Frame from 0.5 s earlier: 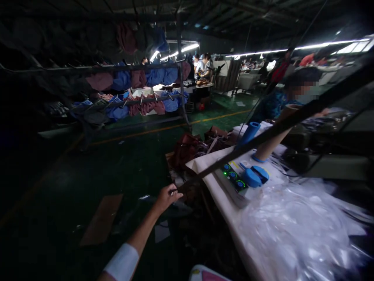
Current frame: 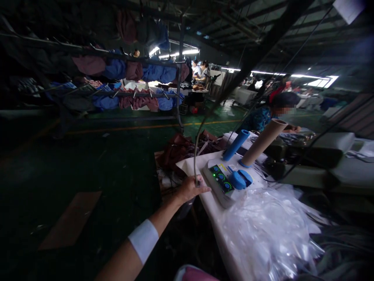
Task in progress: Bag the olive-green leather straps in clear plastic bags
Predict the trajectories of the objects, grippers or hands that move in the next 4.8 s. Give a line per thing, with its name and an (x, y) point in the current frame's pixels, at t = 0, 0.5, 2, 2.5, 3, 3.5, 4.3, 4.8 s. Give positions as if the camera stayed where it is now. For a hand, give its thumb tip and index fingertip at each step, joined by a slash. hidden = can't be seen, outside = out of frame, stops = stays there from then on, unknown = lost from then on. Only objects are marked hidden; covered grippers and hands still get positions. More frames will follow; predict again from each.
olive-green leather strap: (240, 78) (224, 150) hidden hidden (214, 159) (285, 197) (300, 207) (297, 213)
narrow clear plastic bag: (186, 208) (201, 197) hidden hidden (214, 162) (283, 197) (297, 208) (294, 213)
left hand: (211, 190)/(202, 188) (235, 172)/(220, 171) unknown

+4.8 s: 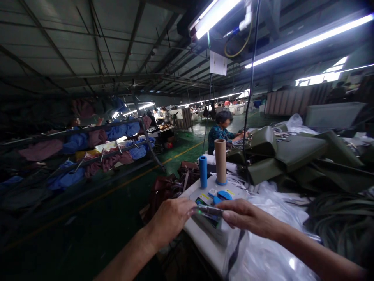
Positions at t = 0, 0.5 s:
left hand: (195, 214)/(200, 218) (203, 215)/(210, 208)
right hand: (223, 220)/(216, 218) (235, 203)/(226, 198)

